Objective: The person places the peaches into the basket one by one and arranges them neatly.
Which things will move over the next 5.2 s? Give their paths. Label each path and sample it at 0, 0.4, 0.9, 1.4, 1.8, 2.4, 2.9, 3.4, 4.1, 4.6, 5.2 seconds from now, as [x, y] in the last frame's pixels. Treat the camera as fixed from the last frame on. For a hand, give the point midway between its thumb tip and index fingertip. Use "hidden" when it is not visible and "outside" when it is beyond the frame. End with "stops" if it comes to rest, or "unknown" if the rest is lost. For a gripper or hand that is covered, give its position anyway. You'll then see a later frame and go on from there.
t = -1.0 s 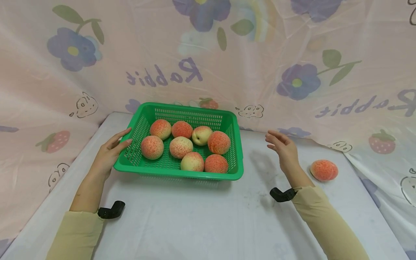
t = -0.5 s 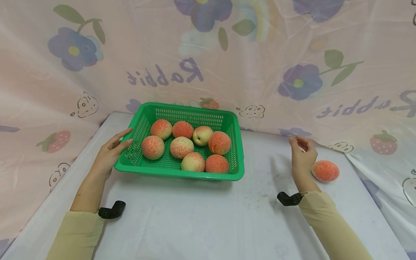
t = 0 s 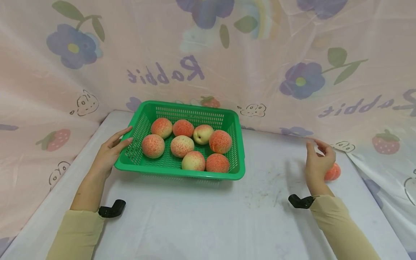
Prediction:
red and yellow peach: [329, 171] [327, 170] [325, 169] [325, 169] [321, 168] [309, 162] [295, 156] [280, 150] [264, 141] [250, 133] [230, 126]
right hand: [317, 141] [329, 147] [336, 155] [334, 163] [329, 161] [313, 156] [299, 150] [284, 144] [268, 134] [252, 126] [231, 120]

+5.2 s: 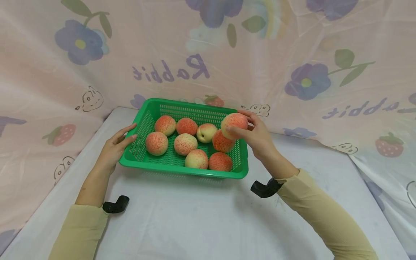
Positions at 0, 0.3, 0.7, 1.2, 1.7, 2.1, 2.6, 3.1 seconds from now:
red and yellow peach: [235, 126] [225, 125] [213, 128] [199, 137] [185, 145] [179, 150] [175, 155] [169, 156]
right hand: [235, 119] [224, 119] [210, 122] [195, 133] [179, 142] [173, 149] [168, 154] [176, 149]

